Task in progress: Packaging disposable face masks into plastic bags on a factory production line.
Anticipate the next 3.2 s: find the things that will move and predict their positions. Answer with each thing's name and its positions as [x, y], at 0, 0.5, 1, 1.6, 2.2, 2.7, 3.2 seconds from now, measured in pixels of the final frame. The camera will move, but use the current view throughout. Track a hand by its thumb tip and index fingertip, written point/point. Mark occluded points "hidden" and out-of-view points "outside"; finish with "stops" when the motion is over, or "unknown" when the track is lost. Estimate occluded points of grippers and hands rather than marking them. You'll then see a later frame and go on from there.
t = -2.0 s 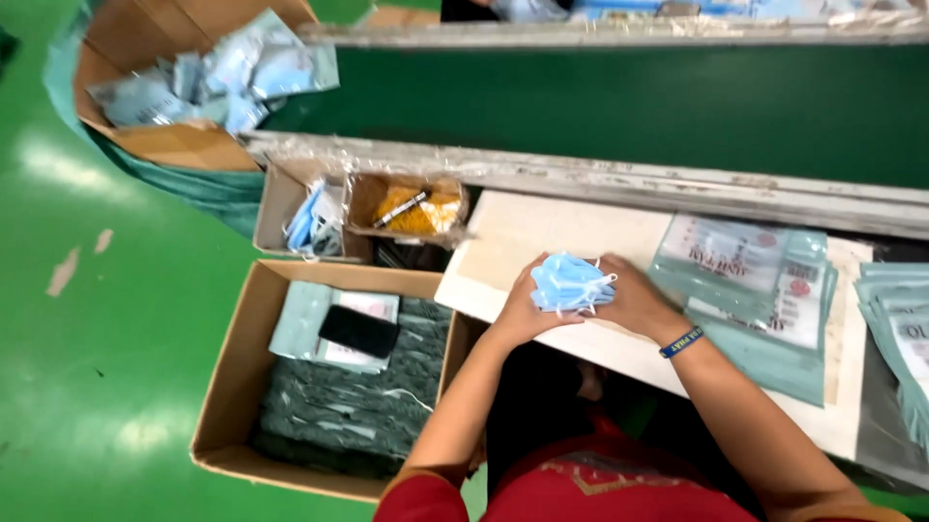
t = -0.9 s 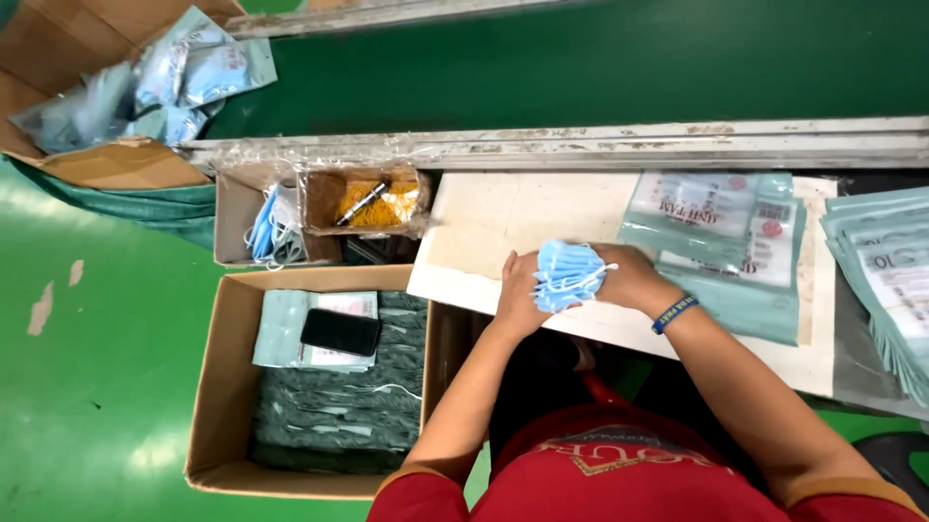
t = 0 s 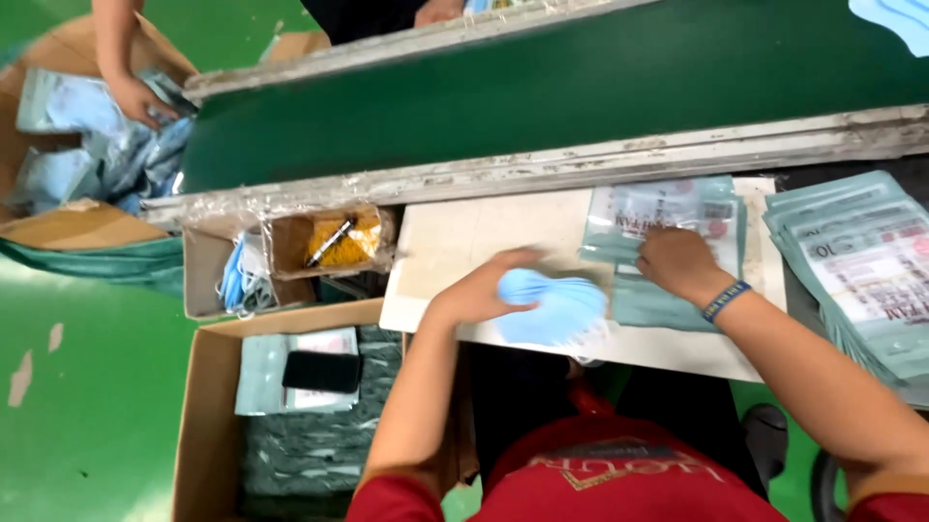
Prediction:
stack of blue face masks: [553, 307] [641, 338] [561, 302] [556, 251] [560, 394] [598, 412] [601, 412]
printed plastic mask bag: [643, 222] [647, 229] [607, 244] [618, 243] [577, 375] [590, 400] [605, 397]
left hand: [531, 306]/[538, 264] [635, 326]/[646, 296] [546, 302]/[558, 279] [548, 277]/[551, 256] [587, 385]/[581, 377] [578, 397]/[579, 371] [595, 376]/[579, 347]
right hand: [641, 261]/[649, 259] [651, 240]/[647, 227] [627, 249]/[604, 244] [554, 303]/[547, 245] [604, 380]/[579, 350] [614, 366]/[609, 349] [630, 366]/[630, 353]

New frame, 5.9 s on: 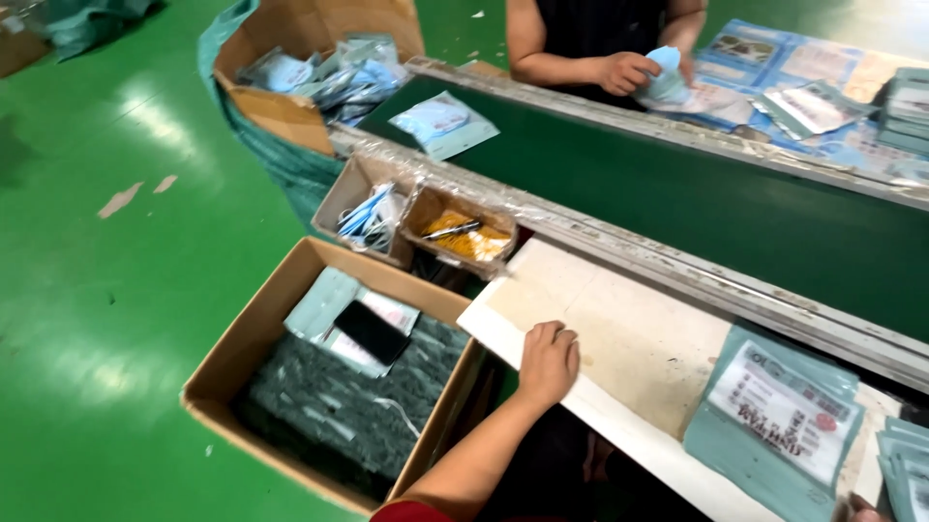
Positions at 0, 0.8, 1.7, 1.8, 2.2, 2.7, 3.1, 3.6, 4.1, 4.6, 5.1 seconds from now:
stack of blue face masks: hidden outside outside [803, 246] [834, 259] [625, 356] [602, 361] [602, 385] [603, 383] [640, 387] [605, 412]
printed plastic mask bag: [777, 418] [777, 418] [777, 418] [777, 418] [777, 418] [777, 418] [777, 418] [777, 418] [777, 418] [777, 418] [740, 373]
left hand: [574, 347]/[574, 335] [554, 348]/[553, 342] [714, 250]/[677, 234] [748, 236]/[698, 226] [802, 280]/[781, 230] [597, 390]/[603, 320] [586, 413]/[586, 342] [586, 400]/[594, 347] [592, 386]/[603, 357] [610, 424]/[624, 365] [574, 410]/[591, 390]

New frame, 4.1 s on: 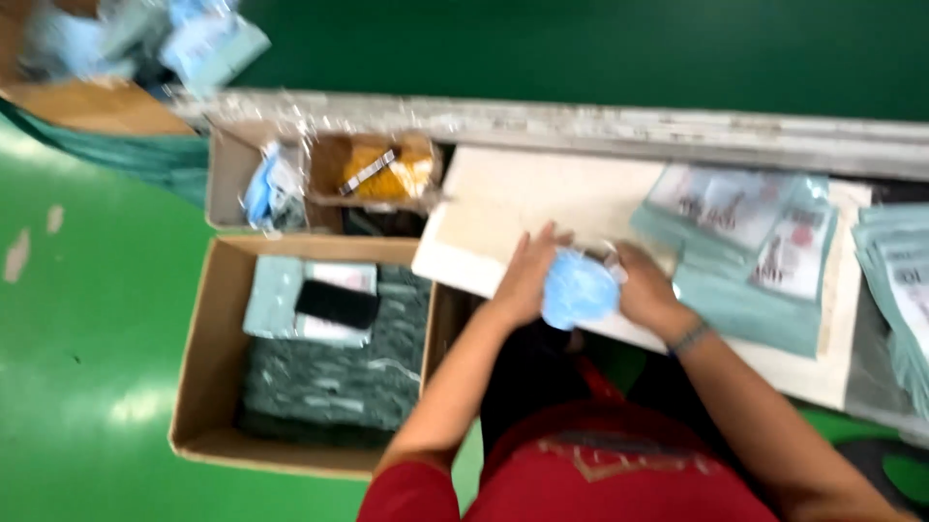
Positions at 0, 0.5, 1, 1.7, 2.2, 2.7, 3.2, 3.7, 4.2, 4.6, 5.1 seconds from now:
stack of blue face masks: [581, 287] [618, 291] [589, 328] [594, 356] [599, 373] [520, 301] [575, 322] [563, 314] [580, 267] [586, 251] [597, 245]
printed plastic mask bag: [711, 213] [711, 213] [715, 218] [619, 228] [614, 239] [685, 234] [598, 252] [618, 241] [655, 220] [650, 194] [657, 181]
left hand: [572, 290]/[575, 256] [599, 338]/[597, 267] [560, 327]/[572, 299] [578, 354]/[595, 328] [563, 361]/[587, 338] [505, 302]/[502, 283] [540, 330]/[550, 300] [535, 320]/[564, 277] [578, 285]/[576, 270] [587, 284]/[587, 261] [584, 275]/[584, 249]
right hand: [600, 302]/[599, 275] [604, 320]/[593, 297] [701, 256]/[711, 256] [612, 275]/[618, 271] [613, 249]/[589, 234] [693, 252]/[665, 234] [615, 297]/[606, 266] [620, 285]/[607, 261] [590, 302]/[589, 252] [598, 303]/[583, 255] [606, 306]/[598, 254]

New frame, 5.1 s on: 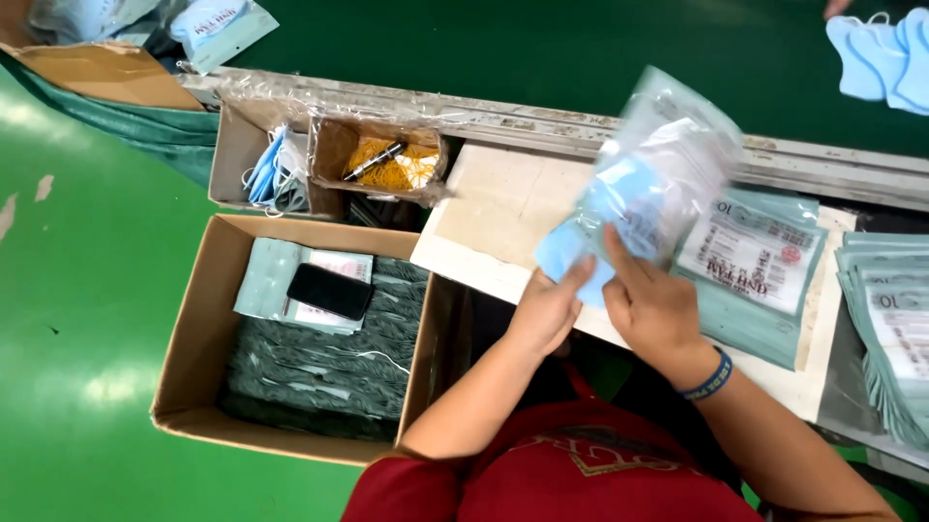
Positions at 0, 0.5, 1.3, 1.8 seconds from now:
stack of blue face masks: [598, 232] [630, 232] [630, 321] [635, 346]
printed plastic mask bag: [660, 174] [644, 224] [621, 313] [636, 317]
left hand: [582, 263]/[584, 238] [584, 279]/[593, 251] [623, 342]/[615, 338] [625, 329]/[635, 305]
right hand: [602, 293]/[599, 240] [645, 298]/[682, 235] [624, 356]/[618, 295] [666, 309]/[659, 280]

